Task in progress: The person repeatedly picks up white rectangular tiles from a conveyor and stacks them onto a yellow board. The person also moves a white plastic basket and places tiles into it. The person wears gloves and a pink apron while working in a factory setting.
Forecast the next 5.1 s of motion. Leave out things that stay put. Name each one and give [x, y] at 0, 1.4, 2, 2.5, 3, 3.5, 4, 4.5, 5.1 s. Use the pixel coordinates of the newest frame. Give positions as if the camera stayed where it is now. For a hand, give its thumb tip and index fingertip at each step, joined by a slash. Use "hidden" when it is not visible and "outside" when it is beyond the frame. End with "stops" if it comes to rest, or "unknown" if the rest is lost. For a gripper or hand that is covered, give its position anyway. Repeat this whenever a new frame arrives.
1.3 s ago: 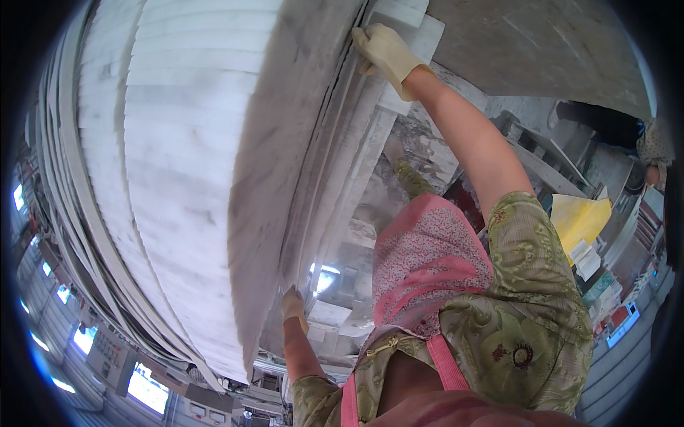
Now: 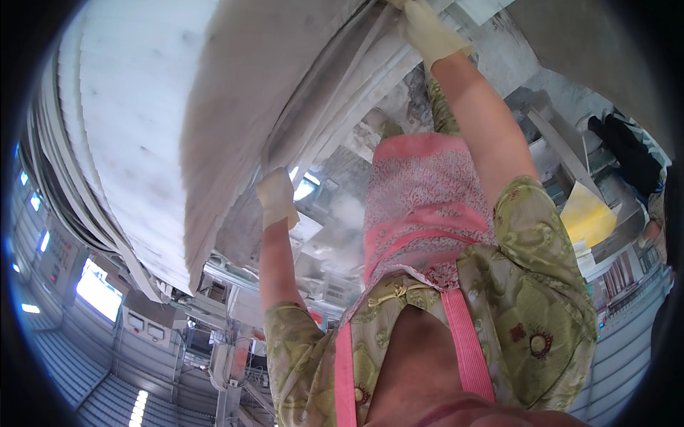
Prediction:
long thin marble strip: [329, 75] [351, 47] [365, 32] [390, 59] [477, 86] hidden hidden hidden hidden
left hand: [280, 176]/[281, 178] [345, 55]/[329, 51] [346, 52]/[330, 46] [359, 101]/[328, 68] [347, 149]/[316, 116] [181, 310]/[146, 318] [98, 176]/[47, 163] [85, 121]/[57, 77] [435, 331]/[456, 316]
right hand: [392, 4]/outside outside outside [420, 4]/[417, 3] [524, 111]/[482, 56] unknown

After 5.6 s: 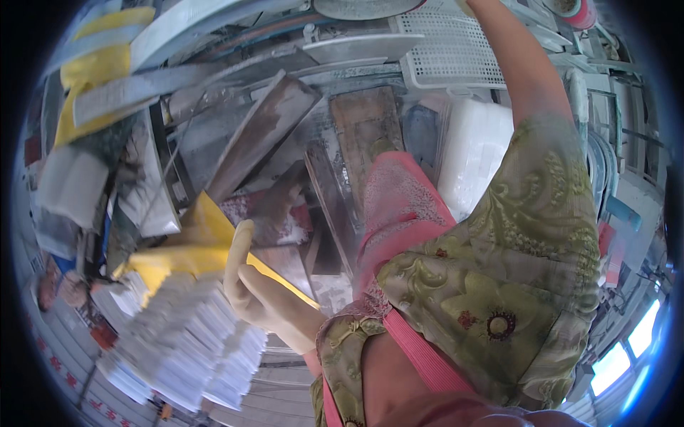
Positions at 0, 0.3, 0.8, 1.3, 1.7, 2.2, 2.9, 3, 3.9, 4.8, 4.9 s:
white marble tile: hidden outside outside [252, 2] [244, 298] [271, 322] [271, 322] [271, 322] hidden hidden hidden
white marble tile: hidden outside outside outside outside outside outside outside [208, 201] [272, 309] [272, 309]
left hand: [239, 265]/[242, 237] [204, 184]/[214, 163] [204, 159]/[217, 145] [223, 149]/[219, 132] [242, 294]/[237, 294] [274, 319]/[266, 318] [277, 325]/[282, 327] [277, 325]/[283, 327] [265, 309]/[272, 307] [260, 316]/[262, 319] [260, 317]/[263, 319]
right hand: outside outside outside [269, 22]/outside [267, 309]/[213, 310] [252, 41]/[235, 32] outside outside [211, 200]/[205, 194] [224, 5]/[191, 8] [233, 0]/[195, 3]

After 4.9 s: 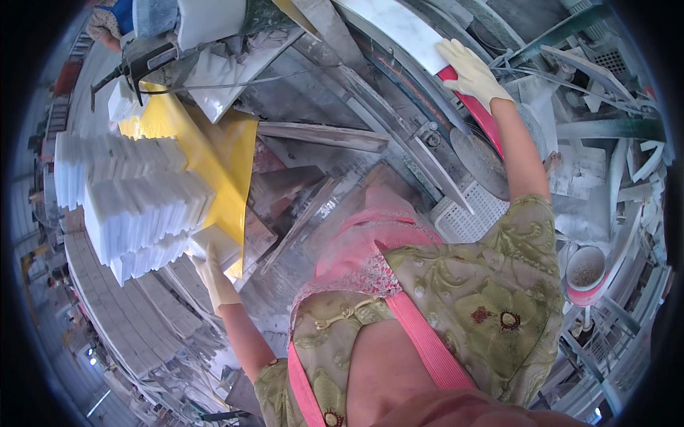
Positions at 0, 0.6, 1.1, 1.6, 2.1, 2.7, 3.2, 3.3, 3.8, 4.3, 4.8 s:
white marble tile: [432, 58] [411, 31] [397, 28] [236, 201] [217, 233] hidden hidden hidden hidden hidden hidden
left hand: [206, 241]/[200, 241] [202, 242]/[198, 244] [204, 242]/[200, 244] [211, 226]/[204, 227] [204, 224]/[203, 218] [203, 232]/[189, 234] [192, 244]/[190, 249] [191, 239]/[192, 241] [186, 253]/[170, 252] [476, 130]/[476, 108] [400, 149]/[385, 149]
right hand: [446, 73]/[435, 42] [417, 47]/[408, 22] [407, 38]/[403, 20] [251, 180]/[254, 177] [215, 249]/[213, 226] [366, 121]/[358, 116] [440, 65]/[428, 66] [459, 86]/[450, 79] [525, 154]/[520, 145] [528, 229]/[523, 224] [498, 229]/[497, 235]

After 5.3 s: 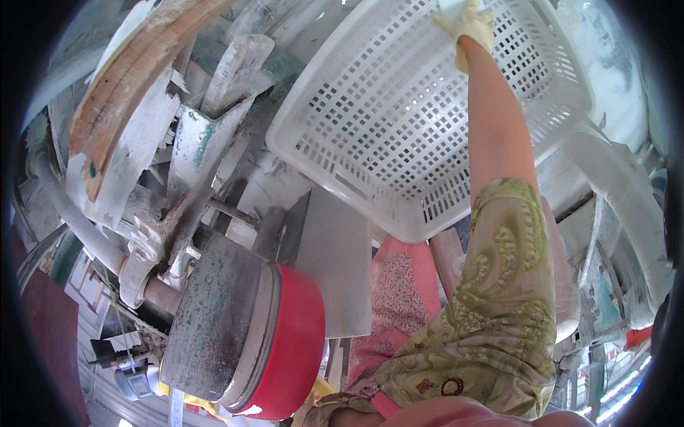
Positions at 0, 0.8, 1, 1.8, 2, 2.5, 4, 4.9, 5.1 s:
white marble tile: [453, 6] outside outside [340, 415] [346, 413] [346, 399] hidden hidden hidden
white marble tile: hidden hidden hidden hidden hidden hidden [202, 332] [215, 338] [217, 348]
left hand: [319, 376]/[323, 376] [300, 410]/[299, 398] outside [347, 414]/[337, 404] [348, 412]/[341, 402] [367, 411]/[369, 401] [372, 388]/[376, 389] stops
right hand: [438, 13]/[475, 5] outside/[204, 414] outside [343, 412]/[325, 411] [346, 408]/[340, 413] [348, 399]/[343, 392] [214, 332]/[198, 330] [217, 338]/[199, 339] [221, 338]/[209, 353]

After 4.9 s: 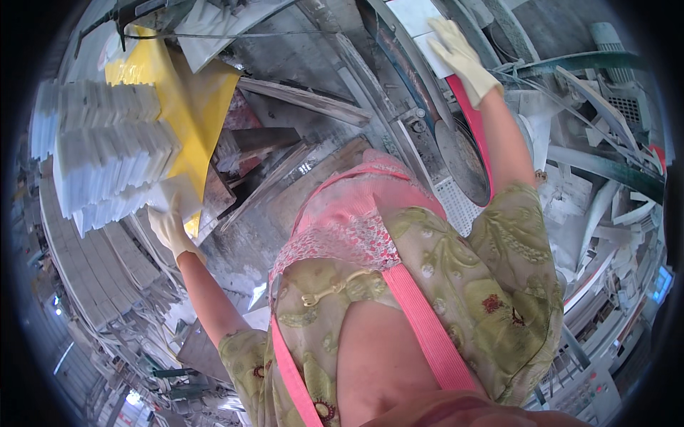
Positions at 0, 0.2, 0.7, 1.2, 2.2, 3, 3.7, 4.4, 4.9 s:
white marble tile: [438, 53] [439, 53] [419, 20] [420, 16] [189, 195] hidden hidden hidden hidden
white marble tile: hidden hidden hidden hidden outside outside [468, 95] [442, 57] [437, 59]
left hand: [175, 196]/[149, 203] [173, 193]/[151, 199] [174, 191]/[154, 203] [173, 193]/[160, 207] [173, 185]/[150, 187] [171, 207]/[150, 219] [166, 192]/[149, 204] [169, 188]/[148, 194] [175, 190]/[148, 203]
right hand: [428, 45]/[431, 18] [455, 83]/[447, 46] [434, 44]/[434, 18] [420, 25]/outside [188, 222]/[187, 182] outside [458, 70]/[468, 38] [461, 75]/[459, 49] [448, 67]/[444, 33]

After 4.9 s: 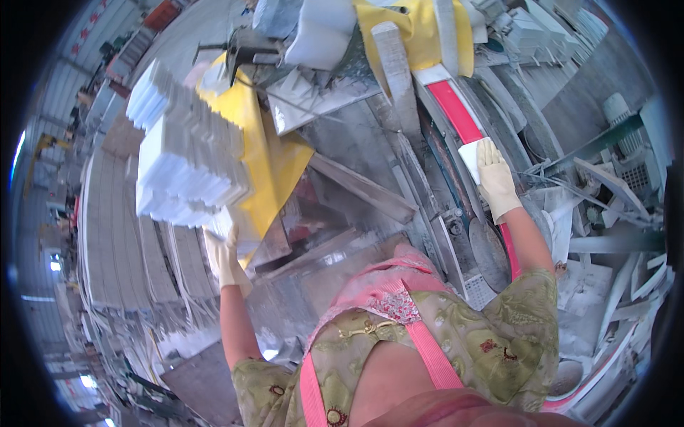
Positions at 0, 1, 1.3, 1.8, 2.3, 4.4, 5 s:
white marble tile: [476, 162] [243, 214] [242, 222] hidden hidden hidden hidden
white marble tile: [476, 157] [260, 201] [258, 212] hidden hidden hidden hidden
left hand: [236, 226]/[205, 226] [248, 219]/[214, 218] [244, 223]/[215, 220] [256, 227]/[210, 226] [248, 248]/[206, 221] [217, 252]/[209, 255] [244, 239]/[213, 216]
right hand: [484, 170]/[483, 139] [242, 220]/[255, 216] [250, 247]/[256, 212] [256, 259]/[260, 241] [245, 205]/[248, 205] [222, 219]/[224, 218] [224, 209]/[226, 218]

